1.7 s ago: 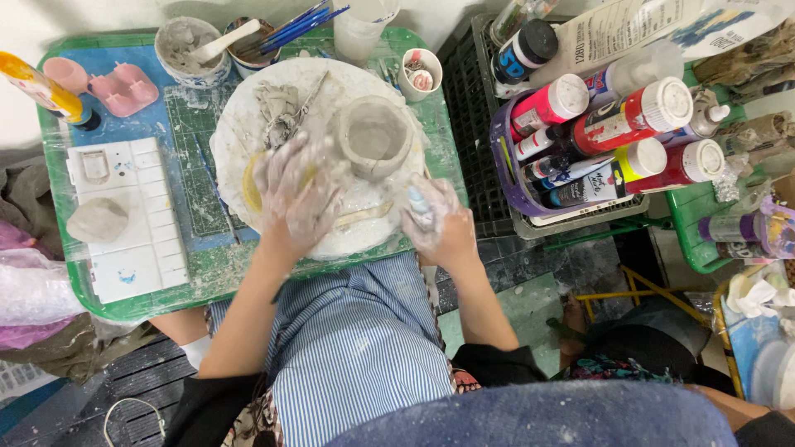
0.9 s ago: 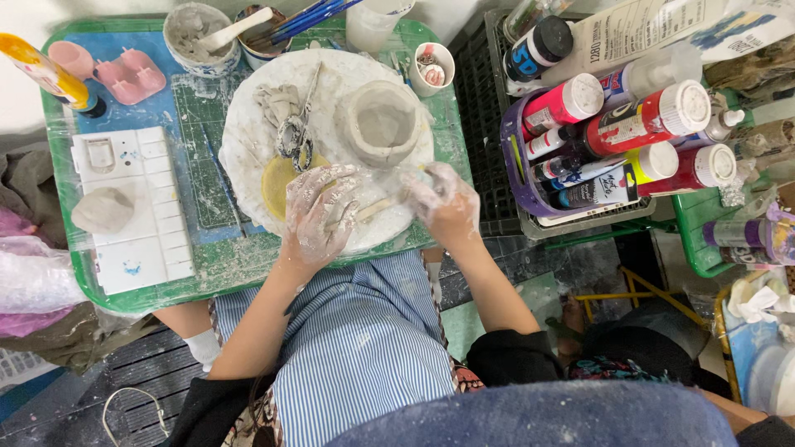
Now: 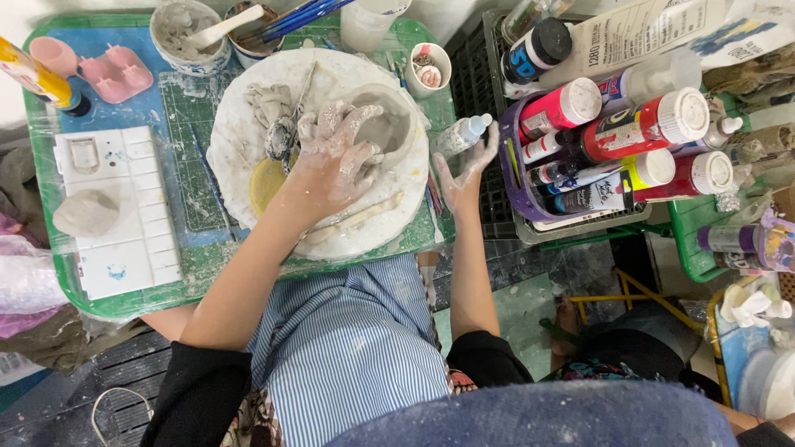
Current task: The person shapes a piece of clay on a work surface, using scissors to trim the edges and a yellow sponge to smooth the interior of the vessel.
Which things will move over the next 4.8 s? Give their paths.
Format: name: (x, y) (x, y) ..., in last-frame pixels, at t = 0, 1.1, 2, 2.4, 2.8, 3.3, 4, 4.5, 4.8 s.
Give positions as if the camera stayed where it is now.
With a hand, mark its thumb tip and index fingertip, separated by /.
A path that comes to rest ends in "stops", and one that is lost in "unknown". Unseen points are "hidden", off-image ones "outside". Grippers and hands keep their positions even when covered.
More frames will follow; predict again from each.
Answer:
small clear spray bottle with blue top: (460, 135) (461, 131) (461, 131) (463, 133) (471, 148) (469, 144) stops
left hand: (376, 179)/(369, 161) (376, 181)/(372, 156) (379, 176)/(375, 155) (378, 177)/(381, 157) (380, 187)/(373, 156) (390, 182)/(382, 145) (379, 188)/(387, 141) (376, 187)/(378, 147) (385, 160)/(380, 141)
right hand: (439, 154)/(499, 125) (395, 169)/(395, 148) (448, 141)/(483, 118) (452, 129)/(488, 102) (462, 141)/(504, 120) (460, 138)/(494, 117) (456, 135)/(491, 115) stops

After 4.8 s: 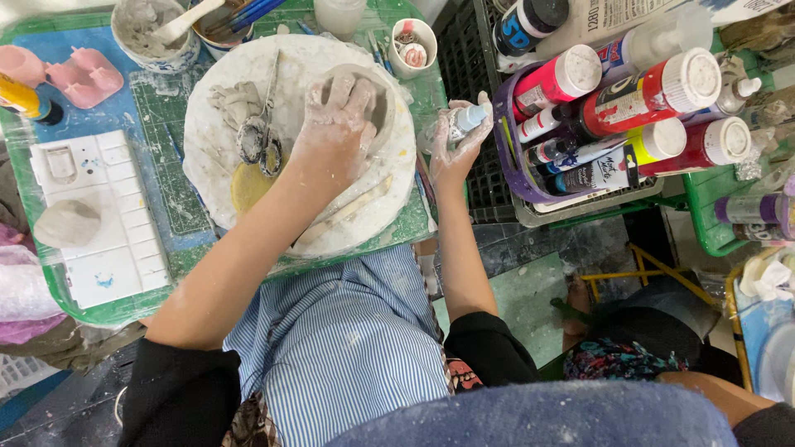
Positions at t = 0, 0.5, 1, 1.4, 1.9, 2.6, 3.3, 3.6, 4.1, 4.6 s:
small clear spray bottle with blue top: (455, 125) (455, 123) (457, 122) (455, 120) (455, 121) (483, 141) (411, 169) (353, 157) (300, 152) (357, 135)
gray clay pot: (354, 106) (352, 105) (350, 109) (351, 107) (355, 116) (358, 131) (322, 183) (287, 183) (272, 173) (268, 171)
left hand: (368, 151)/(361, 131) (376, 169)/(359, 140) (366, 174)/(354, 126) (366, 165)/(357, 141) (359, 174)/(355, 148) (337, 210)/(322, 155) (287, 223)/(255, 171) (266, 185)/(222, 136) (217, 139)/(236, 110) (190, 144)/(236, 112)
right hand: (442, 117)/(483, 93) (443, 118)/(485, 93) (445, 115)/(490, 92) (437, 119)/(472, 94) (435, 120)/(470, 95) (456, 138)/(523, 121) (397, 195)/(372, 160) (355, 190)/(324, 157) (328, 158)/(268, 165) (357, 142)/(313, 125)

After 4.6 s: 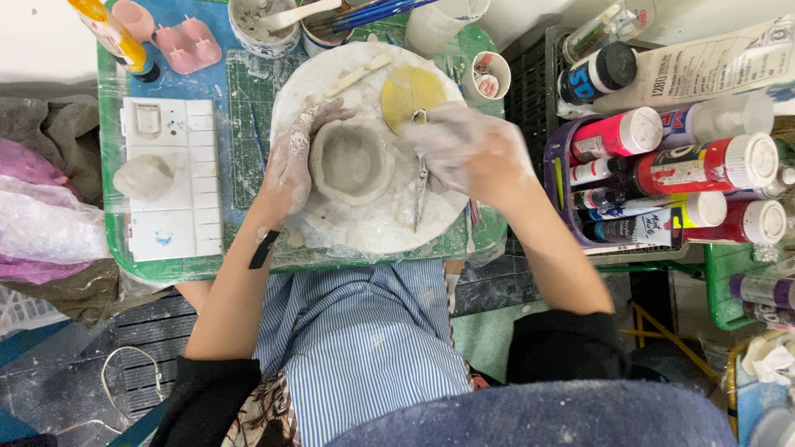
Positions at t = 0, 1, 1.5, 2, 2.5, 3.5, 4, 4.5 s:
small clear spray bottle with blue top: (441, 144) (512, 153) stops
left hand: (300, 121)/(335, 100) (303, 129)/(332, 113) (287, 125)/(324, 110) (290, 132)/(319, 116) (292, 137)/(322, 118) (294, 144)/(325, 121) (351, 226)/(301, 101) (337, 221)/(304, 124)
right hand: (435, 150)/(409, 127) (494, 166)/(548, 137) (363, 151)/(356, 99) (354, 141)/(336, 90) (353, 116)/(352, 81) (394, 162)/(391, 127) (402, 186)/(395, 158) (361, 213)/(369, 168)

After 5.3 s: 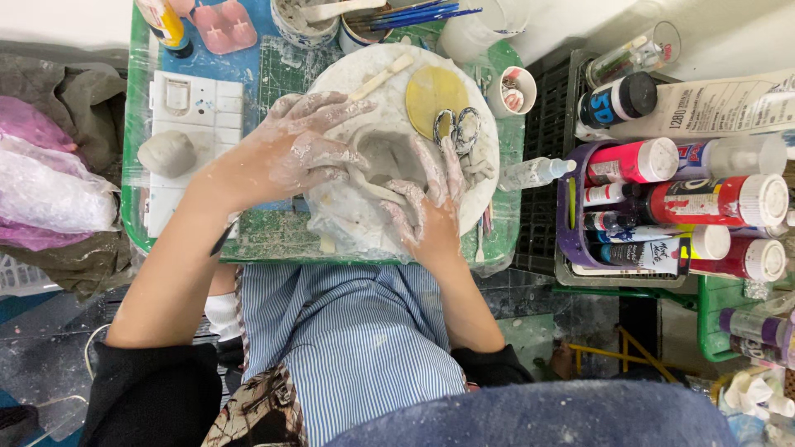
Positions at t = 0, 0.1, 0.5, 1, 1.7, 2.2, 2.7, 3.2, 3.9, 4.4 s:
small clear spray bottle with blue top: (534, 173) (534, 173) (534, 173) (560, 205) (465, 276) (481, 285) (453, 262) (451, 261) (449, 260) (548, 202)
gray clay pot: (389, 161) (390, 163) (415, 185) (424, 196) (418, 189) (425, 193) (433, 195) (433, 195) (436, 196) (426, 192)
round white pottery turntable: (400, 149) (400, 149) (401, 153) (406, 169) (406, 165) (405, 170) (409, 165) stops
left hand: (340, 183)/(362, 166) (341, 186)/(361, 171) (377, 237)/(396, 203) (403, 245)/(411, 220) (404, 236)/(403, 215) (424, 236)/(423, 205) (427, 241)/(434, 222) (432, 240)/(437, 225) (431, 245)/(438, 225) (421, 234)/(411, 215)
right hand: (385, 206)/(392, 186) (388, 208)/(391, 186) (567, 207)/(646, 229) (576, 190)/(606, 188) (441, 282)/(480, 238) (485, 286)/(485, 239) (437, 259)/(460, 237) (432, 255)/(458, 237) (435, 258)/(453, 235) (532, 197)/(585, 199)

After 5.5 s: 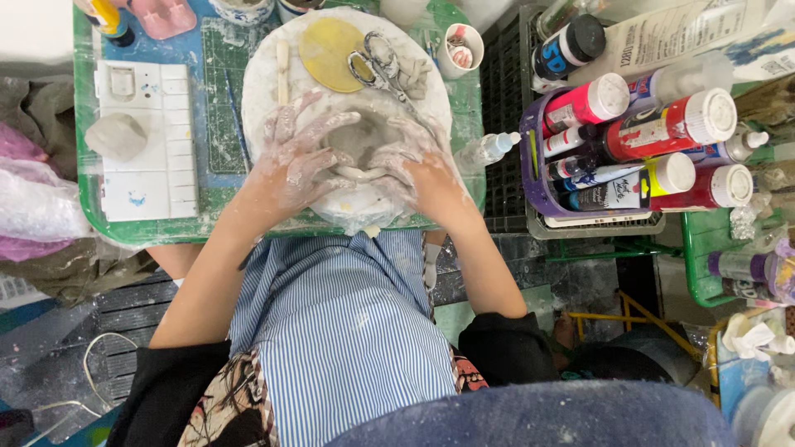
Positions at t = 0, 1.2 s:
left hand: (333, 187)/(337, 165) (355, 183)/(343, 163)

